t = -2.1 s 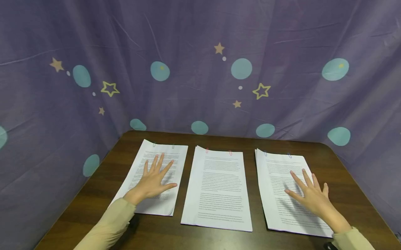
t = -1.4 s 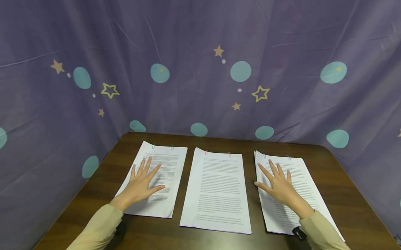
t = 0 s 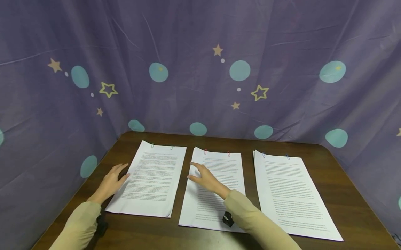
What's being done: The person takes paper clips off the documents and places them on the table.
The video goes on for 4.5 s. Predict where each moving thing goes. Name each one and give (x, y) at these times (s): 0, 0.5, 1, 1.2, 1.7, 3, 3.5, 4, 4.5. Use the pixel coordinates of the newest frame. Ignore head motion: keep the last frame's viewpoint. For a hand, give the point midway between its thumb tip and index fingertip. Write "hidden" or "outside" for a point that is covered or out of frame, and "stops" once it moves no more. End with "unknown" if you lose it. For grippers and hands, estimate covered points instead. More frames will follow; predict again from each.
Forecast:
stack of printed white pages: (151, 178) (151, 178) (151, 178) (151, 178) (151, 179) (167, 174) (186, 172) (204, 171) (219, 174)
green paper clip: (172, 147) (172, 147) (172, 147) (172, 147) (171, 148) (183, 134) (197, 129) (212, 127) (229, 130)
green paper clip: (152, 146) (152, 146) (152, 146) (152, 146) (152, 147) (160, 133) (173, 128) (187, 127) (203, 130)
left hand: (124, 169) (125, 172) (126, 174) (127, 175) (123, 173) (140, 170) (155, 170) (171, 171) (186, 173)
right hand: (185, 169) (176, 174) (172, 177) (171, 179) (172, 178) (191, 171) (211, 169) (229, 169) (245, 174)

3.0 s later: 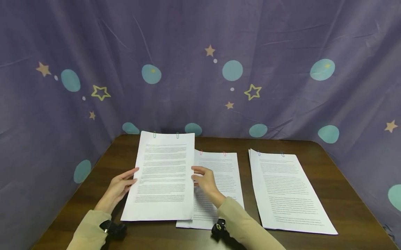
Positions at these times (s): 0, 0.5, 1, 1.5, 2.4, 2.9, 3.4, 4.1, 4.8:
stack of printed white pages: (163, 176) (182, 173) (199, 172) (215, 174) (224, 180) (226, 183) (227, 184) stops
green paper clip: (177, 135) (192, 130) (207, 127) (223, 129) (234, 134) (236, 136) (238, 136) (240, 138) (241, 137)
green paper clip: (155, 135) (168, 130) (182, 128) (198, 130) (207, 134) (209, 135) (210, 136) (213, 138) (213, 138)
left hand: (135, 173) (151, 173) (167, 173) (182, 174) (190, 178) (191, 180) (192, 181) stops
right hand: (187, 172) (206, 170) (224, 169) (240, 173) (244, 140) (237, 131) (234, 131) (236, 133) (238, 131)

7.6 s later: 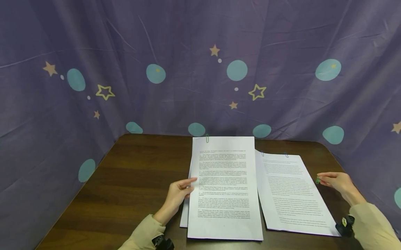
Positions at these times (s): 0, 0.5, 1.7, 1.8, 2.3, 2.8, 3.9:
right hand: (312, 178) (317, 182) (301, 170) (297, 167) (276, 158) (252, 148) (214, 136)

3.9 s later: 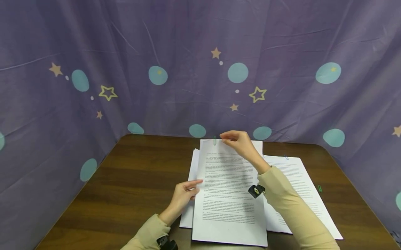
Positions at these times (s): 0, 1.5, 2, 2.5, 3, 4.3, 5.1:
stack of printed white pages: (231, 190) (233, 192) (233, 192) (231, 190) (228, 188) (224, 185) (224, 184)
green paper clip: (215, 141) (216, 143) (218, 141) (226, 137) (236, 142) (272, 156) (298, 172)
right hand: (217, 138) (212, 138) (215, 136) (222, 135) (232, 137) (269, 151) (295, 168)

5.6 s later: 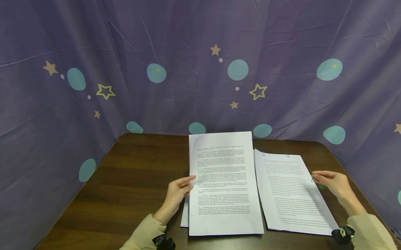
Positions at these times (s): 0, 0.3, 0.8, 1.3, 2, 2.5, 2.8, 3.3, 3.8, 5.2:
stack of printed white pages: (223, 181) (223, 181) (223, 181) (223, 181) (223, 181) (223, 181) (223, 181) (222, 181) (222, 181) (204, 179)
green paper clip: (313, 179) (320, 184) (326, 189) (327, 190) (325, 190) hidden hidden hidden (326, 191) (326, 191)
left hand: (189, 181) (189, 181) (189, 182) (189, 182) (189, 182) (189, 182) (189, 182) (189, 181) (189, 182) (170, 179)
right hand: (310, 174) (315, 179) (320, 185) (324, 186) (323, 187) (312, 179) (299, 174) (282, 171) (265, 173) (231, 175)

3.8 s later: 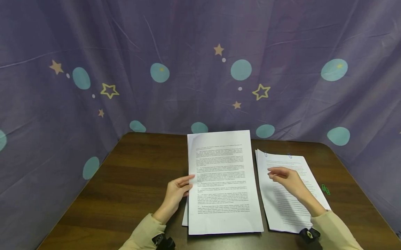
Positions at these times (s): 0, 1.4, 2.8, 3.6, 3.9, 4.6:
stack of printed white pages: (222, 180) (204, 178) (164, 176) (157, 177) (156, 178) (154, 180)
left hand: (188, 180) (170, 178) (133, 173) (126, 172) stops
right hand: (265, 173) (230, 175) (188, 174) (179, 177) stops

